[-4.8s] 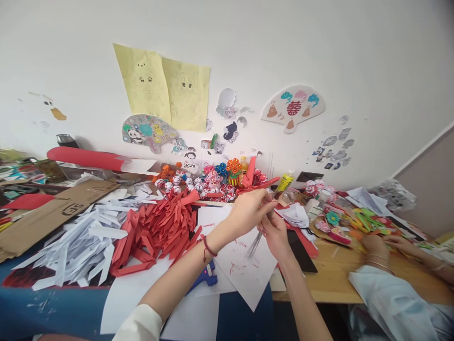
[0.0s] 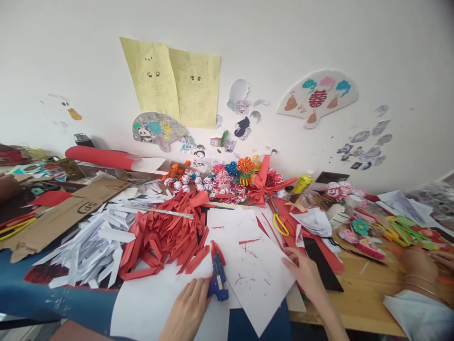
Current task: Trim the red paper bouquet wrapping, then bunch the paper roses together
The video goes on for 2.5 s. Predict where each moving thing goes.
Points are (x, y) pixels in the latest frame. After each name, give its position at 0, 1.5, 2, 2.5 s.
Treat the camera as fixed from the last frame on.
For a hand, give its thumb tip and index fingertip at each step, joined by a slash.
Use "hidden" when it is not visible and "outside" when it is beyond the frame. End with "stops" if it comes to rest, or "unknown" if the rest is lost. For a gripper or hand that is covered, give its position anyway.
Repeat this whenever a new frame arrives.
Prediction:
white paper sheet with red scraps: (254, 265) (258, 263) (296, 255) hidden
blue hot glue gun: (218, 278) (207, 271) (215, 268) (208, 273)
left hand: (209, 292)/(211, 281) (198, 286)/(198, 274) (207, 281)/(207, 271) (256, 321)/(248, 289)
right hand: (286, 258)/(286, 251) (295, 276)/(293, 273) (335, 284)/(338, 279) unknown

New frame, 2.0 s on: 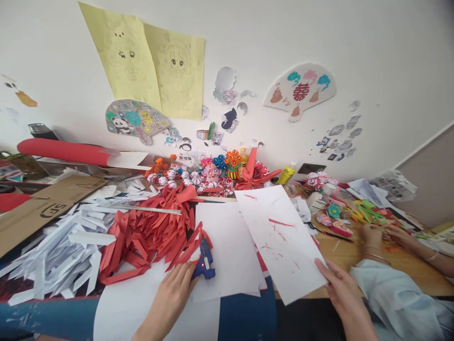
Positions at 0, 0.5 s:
left hand: (196, 275)/(196, 266) (246, 305)/(238, 277)

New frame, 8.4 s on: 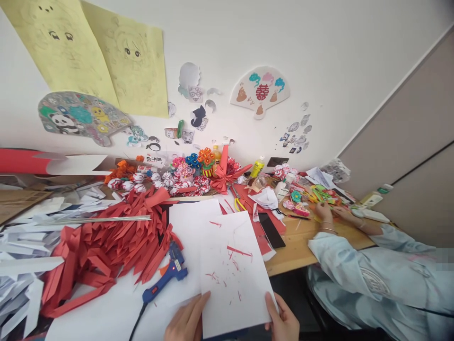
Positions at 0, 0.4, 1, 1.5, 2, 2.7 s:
white paper sheet with red scraps: (231, 270) (230, 261) (229, 258) (223, 258) (225, 253) (243, 234)
left hand: (197, 315)/(208, 295) (195, 316)/(208, 282) (204, 314)/(224, 280) (202, 307)/(218, 280) (208, 307)/(222, 280) (239, 281)/(253, 267)
right hand: (267, 294)/(265, 292) (263, 288)/(261, 286) (249, 287)/(250, 282) (235, 299)/(233, 274) (230, 304)/(232, 275) (245, 278)/(255, 260)

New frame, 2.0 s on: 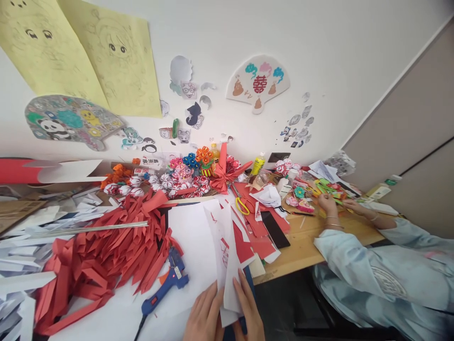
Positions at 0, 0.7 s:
white paper sheet with red scraps: (227, 258) (245, 237)
left hand: (212, 316)/(225, 288) (242, 290)/(257, 273)
right hand: (233, 313)/(235, 282) (249, 284)/(259, 266)

